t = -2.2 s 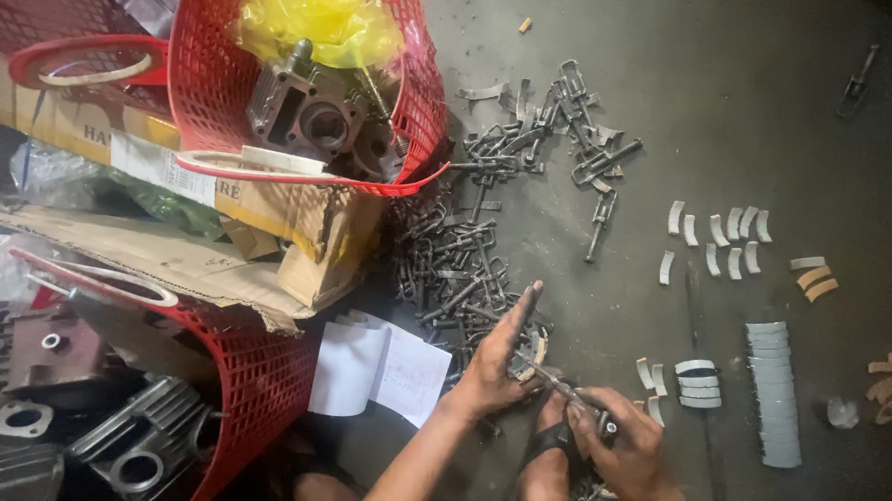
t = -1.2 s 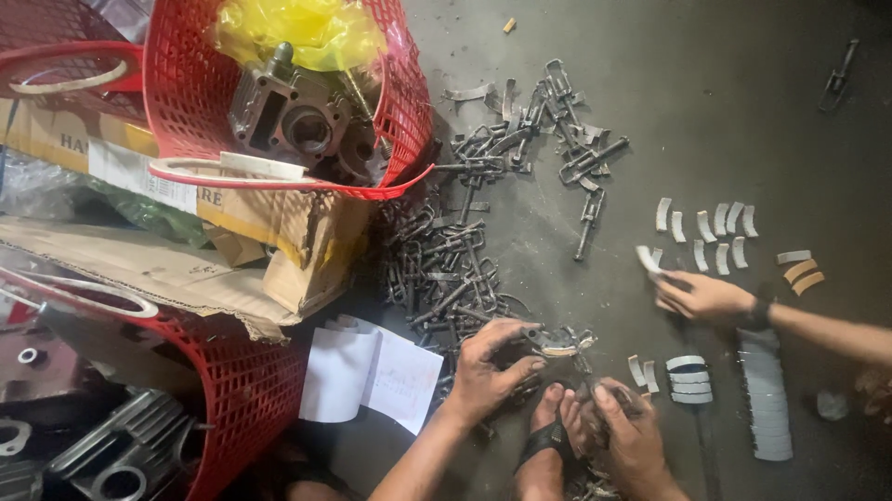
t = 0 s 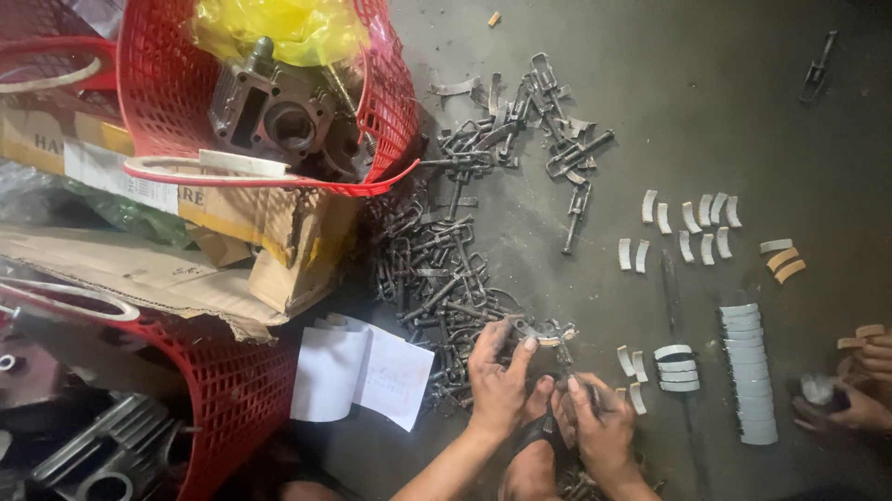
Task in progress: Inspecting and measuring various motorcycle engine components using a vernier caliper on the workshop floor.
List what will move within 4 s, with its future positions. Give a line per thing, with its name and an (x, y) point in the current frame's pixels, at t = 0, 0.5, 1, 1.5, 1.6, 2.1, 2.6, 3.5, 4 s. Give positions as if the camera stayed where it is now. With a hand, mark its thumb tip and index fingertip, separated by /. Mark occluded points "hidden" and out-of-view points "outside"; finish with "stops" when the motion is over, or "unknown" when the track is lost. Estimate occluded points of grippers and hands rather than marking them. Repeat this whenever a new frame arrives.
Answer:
steel screw clamp with loop frame: (566, 362) (563, 349) (618, 307) (602, 293) (613, 290) (627, 293) (605, 329) (547, 319) (547, 319)
curved metal clutch shoe: (545, 335) (556, 312) (552, 305) (550, 303) (550, 307) (552, 306) (546, 303) hidden hidden
left hand: (532, 344)/(524, 329) (559, 337)/(547, 334) (540, 323)/(533, 329) (539, 318)/(531, 323) (537, 322)/(527, 330) (540, 321)/(528, 328) (534, 319)/(525, 327) (431, 277)/(416, 268) (391, 290)/(378, 275)
right hand: (575, 383)/(575, 377) (565, 346)/(546, 353) (604, 309)/(608, 300) (597, 286)/(598, 287) (625, 286)/(622, 284) (632, 304)/(626, 289) (620, 307)/(616, 319) (551, 376)/(566, 381) (617, 427)/(626, 423)

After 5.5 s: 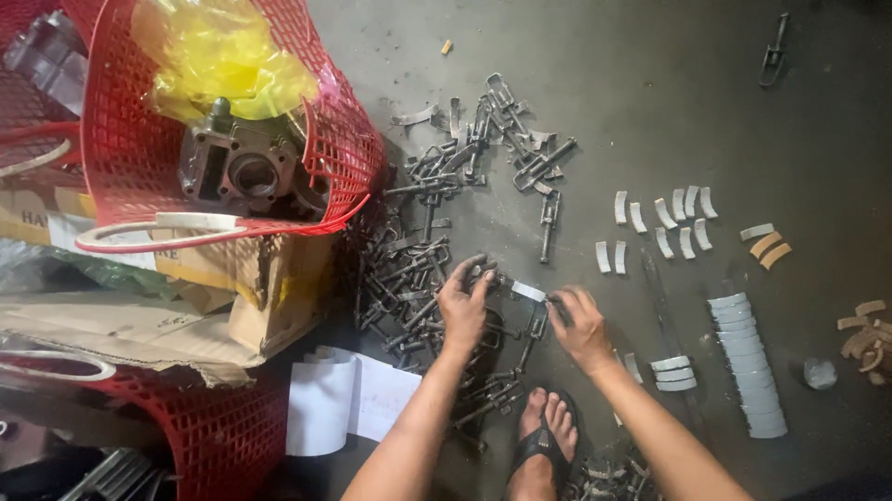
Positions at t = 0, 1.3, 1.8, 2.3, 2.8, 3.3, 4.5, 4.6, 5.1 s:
steel screw clamp with loop frame: (477, 276) (508, 292) (502, 289) (503, 288) (514, 292) (519, 309) hidden hidden (511, 296)
curved friction lining with grey glue: (633, 367) hidden (567, 308) (538, 301) (534, 296) (529, 305) hidden hidden (523, 302)
curved steel backing strip: hidden hidden hidden hidden hidden hidden hidden (419, 246) (558, 272)
left hand: (489, 274)/(484, 258) (512, 297)/(514, 279) (510, 292)/(509, 277) (507, 293)/(505, 276) (513, 296)/(510, 282) (521, 314)/(516, 295) (527, 328)/(528, 316) (530, 329)/(529, 313) (514, 302)/(507, 284)
right hand: (553, 307)/(557, 294) (606, 351)/(631, 340) (555, 316)/(567, 303) (554, 318)/(564, 304) (545, 304)/(550, 290) (531, 266)/(530, 244) (421, 266)/(412, 245) (421, 253)/(422, 246) (562, 287)/(567, 263)

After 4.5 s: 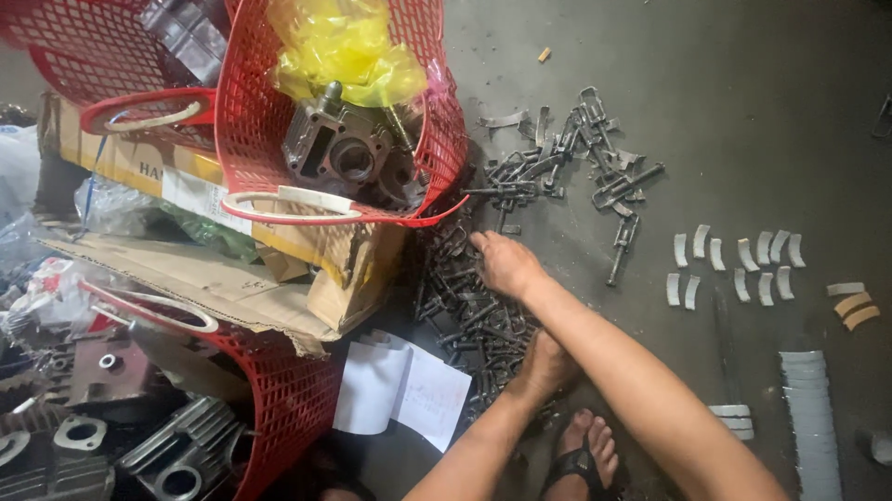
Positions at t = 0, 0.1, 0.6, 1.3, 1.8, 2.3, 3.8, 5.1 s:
steel screw clamp with loop frame: hidden hidden (576, 306) (572, 294) (582, 296) (586, 295) (600, 316) (602, 322)
curved metal clutch shoe: hidden hidden (593, 317) (586, 309) (591, 307) (590, 307) (583, 306) (574, 308)
curved steel backing strip: hidden (482, 244) (624, 290) (593, 308) (595, 304) hidden (579, 304) (569, 304)
bunch of steel screw clamps: (456, 271) (456, 271) (456, 271) (456, 271) (456, 271) (456, 271) (480, 267) (539, 196)
left hand: (587, 341)/(590, 329) (592, 342)/(592, 326) (578, 314)/(574, 295) (576, 298)/(567, 284) (587, 303)/(582, 286) (581, 306)/(584, 285) (533, 309)/(503, 259) (535, 254)/(519, 216)
right hand: (482, 265)/(474, 242) (484, 251)/(484, 245) (627, 305)/(635, 282) (605, 322)/(611, 306) (596, 324)/(599, 305) (594, 322)/(599, 303) (588, 326)/(591, 303) (583, 329)/(590, 306)

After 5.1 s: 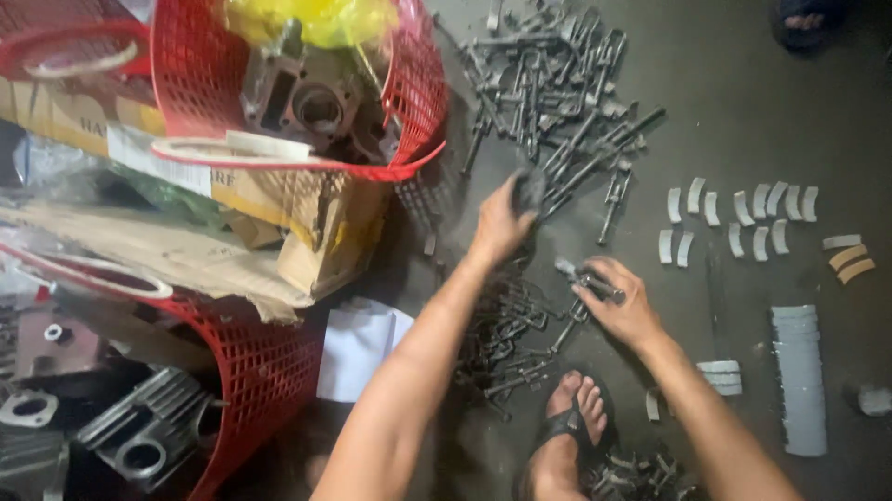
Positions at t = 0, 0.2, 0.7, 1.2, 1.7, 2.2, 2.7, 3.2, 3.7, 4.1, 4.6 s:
steel screw clamp with loop frame: (596, 285) (599, 283) (599, 279) (611, 300) (571, 346) (569, 353) (567, 354) (566, 355) (567, 353) (575, 379) (581, 385)
curved metal clutch shoe: (569, 270) (571, 269) (572, 266) (572, 282) (548, 320) (547, 327) (546, 327) (546, 329) (550, 331) (549, 354) (555, 354)
bunch of steel screw clamps: (541, 146) (545, 130) (557, 121) stops
left hand: (533, 213)/(518, 172) (530, 198)/(519, 162) (581, 303)/(548, 266) (585, 299)/(566, 264) (559, 336)/(545, 295) (552, 344)/(544, 300) (552, 343)/(542, 302) (551, 342)/(542, 303) (551, 348)/(544, 306) (547, 374)/(558, 328) (554, 377)/(562, 326)
right hand: (577, 291)/(586, 269) (578, 289)/(584, 265) (580, 287)/(582, 258) (576, 303)/(588, 284) (602, 366)/(592, 352) (598, 370)/(605, 362) (589, 378)/(588, 381) (588, 379)/(589, 377) (595, 372)/(587, 380) (571, 356)/(568, 351) (575, 357)/(572, 357)

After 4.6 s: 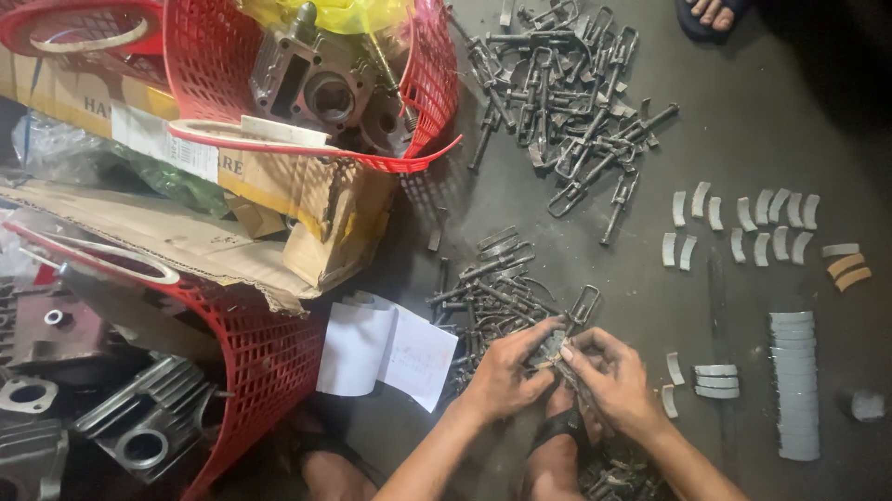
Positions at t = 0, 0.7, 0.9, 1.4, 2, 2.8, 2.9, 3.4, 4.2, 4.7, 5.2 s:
steel screw clamp with loop frame: (574, 379) (575, 379) (574, 379) (572, 381) (581, 381) (571, 357) (571, 358) (568, 359) (581, 352) (577, 362) (573, 364)
curved metal clutch shoe: (549, 348) (552, 348) (552, 347) (548, 348) (556, 346) (542, 330) (542, 330) (546, 334) (555, 332) (552, 339) (550, 339)
left hand: (549, 370)/(556, 319) (550, 372)/(559, 323) (548, 371)/(559, 323) (547, 368)/(556, 317) (556, 371)/(562, 318) (545, 359)/(541, 300) (547, 359)/(542, 299) (546, 361)/(544, 306) (537, 354)/(530, 322) (530, 356)/(528, 334) (526, 353)/(523, 334)
right hand: (568, 351)/(566, 352) (570, 354)/(569, 351) (570, 353)/(568, 351) (563, 356)/(563, 354) (578, 351)/(574, 350) (595, 386)/(600, 384) (598, 374)/(599, 380) (581, 384)/(590, 372) (606, 374)/(591, 396) (599, 377)/(589, 401) (597, 381)/(588, 403)

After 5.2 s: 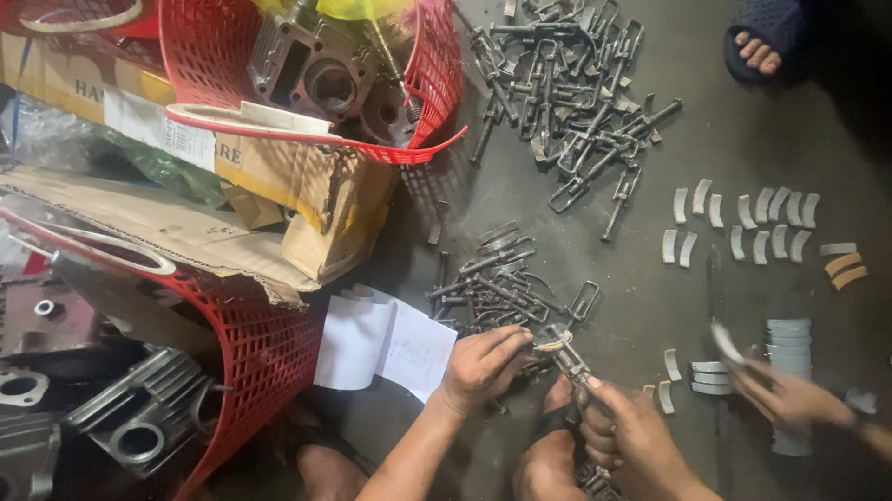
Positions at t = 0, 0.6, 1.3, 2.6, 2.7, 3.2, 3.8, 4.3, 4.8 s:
steel screw clamp with loop frame: (581, 306) (581, 306) (581, 306) (576, 357) (581, 345) (571, 371) (596, 360) (570, 409) (583, 417)
steel screw clamp with loop frame: (573, 366) (557, 364) (491, 316) (519, 331) (521, 340) (534, 356) (537, 350) (559, 371) (556, 357)
curved metal clutch shoe: (551, 341) (543, 343) (452, 302) (480, 327) (481, 330) (501, 344) (505, 337) (542, 367) (528, 345)
curved friction lining with grey glue: (551, 347) hidden hidden hidden hidden hidden (511, 334) hidden hidden
left hand: (526, 354)/(525, 335) (543, 365)/(551, 317) (478, 310)/(466, 286) (503, 339)/(505, 321) (509, 346)/(512, 330) (526, 369)/(532, 352) (524, 355)/(524, 325) (540, 363)/(554, 347) (537, 353)/(540, 312)
right hand: (597, 383)/(587, 405) (579, 392)/(576, 380) (589, 291)/(603, 284) (593, 322)/(551, 320) (576, 332)/(560, 317) (547, 362)/(561, 349) (582, 336)/(586, 337) (584, 353)/(565, 371) (598, 348)/(580, 378)

